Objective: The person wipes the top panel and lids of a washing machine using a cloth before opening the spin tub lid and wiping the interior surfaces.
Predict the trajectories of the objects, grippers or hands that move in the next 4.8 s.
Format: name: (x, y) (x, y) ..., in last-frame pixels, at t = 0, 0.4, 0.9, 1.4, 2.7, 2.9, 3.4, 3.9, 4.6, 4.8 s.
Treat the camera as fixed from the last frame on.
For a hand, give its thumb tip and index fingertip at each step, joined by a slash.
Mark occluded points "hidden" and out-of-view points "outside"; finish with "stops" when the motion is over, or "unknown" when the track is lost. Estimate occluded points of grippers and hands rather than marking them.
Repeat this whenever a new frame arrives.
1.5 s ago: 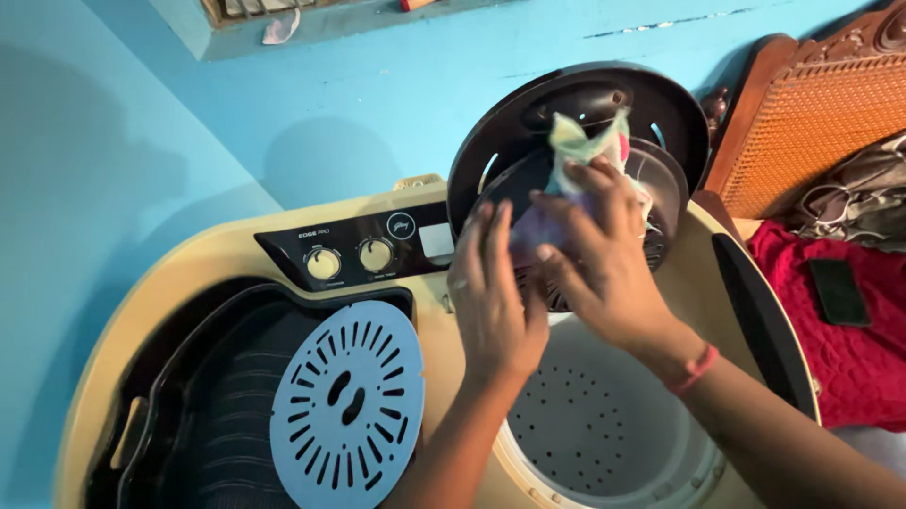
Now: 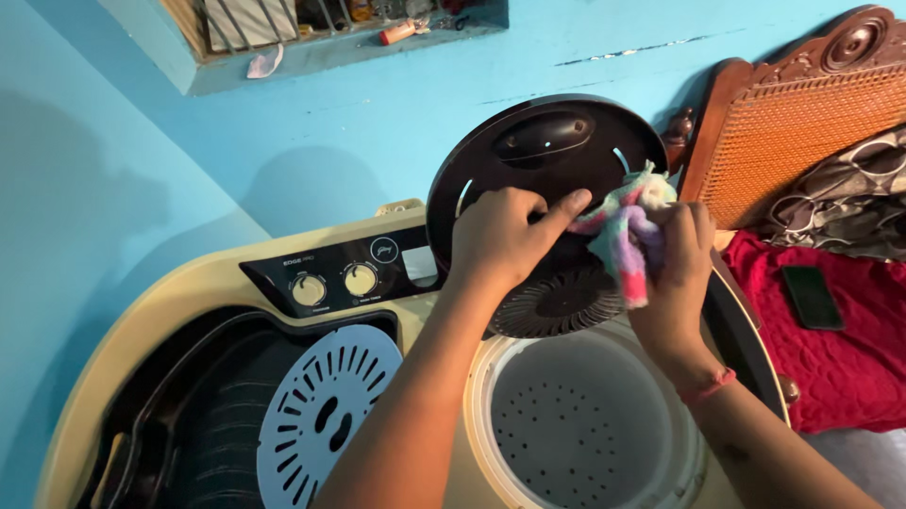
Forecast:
multicolored cleaning cloth: (627, 229) (635, 227) (625, 231) (571, 247) (579, 258) (668, 233) (669, 266) (650, 242) (678, 266) (651, 220)
black vented inner spin tub lid: (555, 280) (558, 285) (572, 286) (571, 296) (573, 297) (577, 289) (583, 291) (575, 296) (571, 292) (565, 291)
left hand: (590, 202)/(540, 241) (589, 204)/(550, 243) (587, 215)/(551, 246) (578, 228)/(560, 241) (565, 227)/(553, 252) (562, 222)/(554, 249) (565, 225)/(556, 260) (565, 225)/(555, 254) (563, 223)/(554, 262) (551, 201)/(544, 254)
right hand: (620, 238)/(646, 220) (649, 228)/(664, 225) (644, 241)/(666, 210) (588, 228)/(591, 214) (591, 239)/(591, 221) (682, 228)/(670, 211) (687, 232)/(656, 239) (619, 246)/(640, 220) (703, 225)/(660, 221) (656, 221)/(670, 217)

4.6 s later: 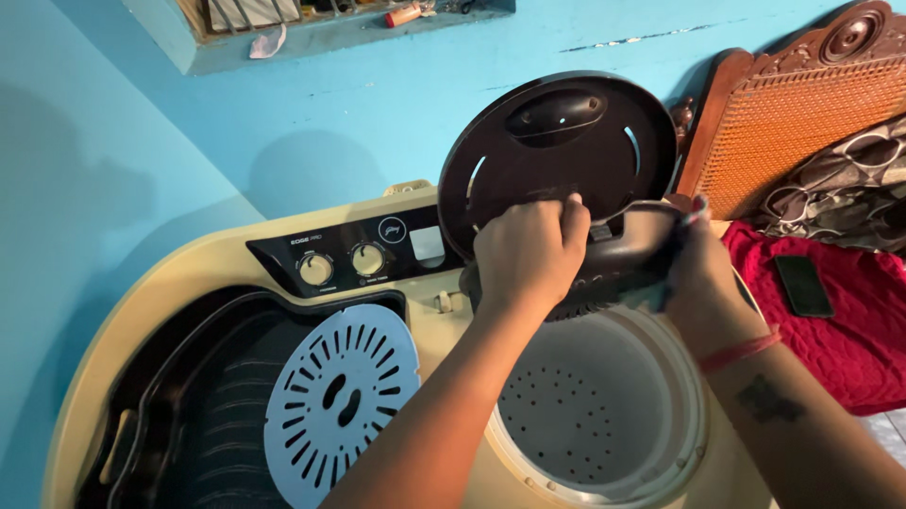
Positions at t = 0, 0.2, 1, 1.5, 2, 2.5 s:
multicolored cleaning cloth: (679, 247) (658, 200) (664, 204) (673, 231) (653, 239) (673, 284)
black vented inner spin tub lid: (583, 266) (576, 265) (575, 257) (591, 278) (587, 279) (596, 279)
left hand: (578, 197)/(566, 237) (566, 176)/(554, 230) (569, 184)/(575, 231) (582, 224)/(574, 277) (582, 225)/(576, 272) (614, 226)/(591, 251)
right hand: (705, 206)/(663, 203) (665, 199)/(675, 198) (682, 201)/(678, 164) (707, 200)/(673, 215) (684, 212)/(668, 225) (709, 249)/(681, 236)

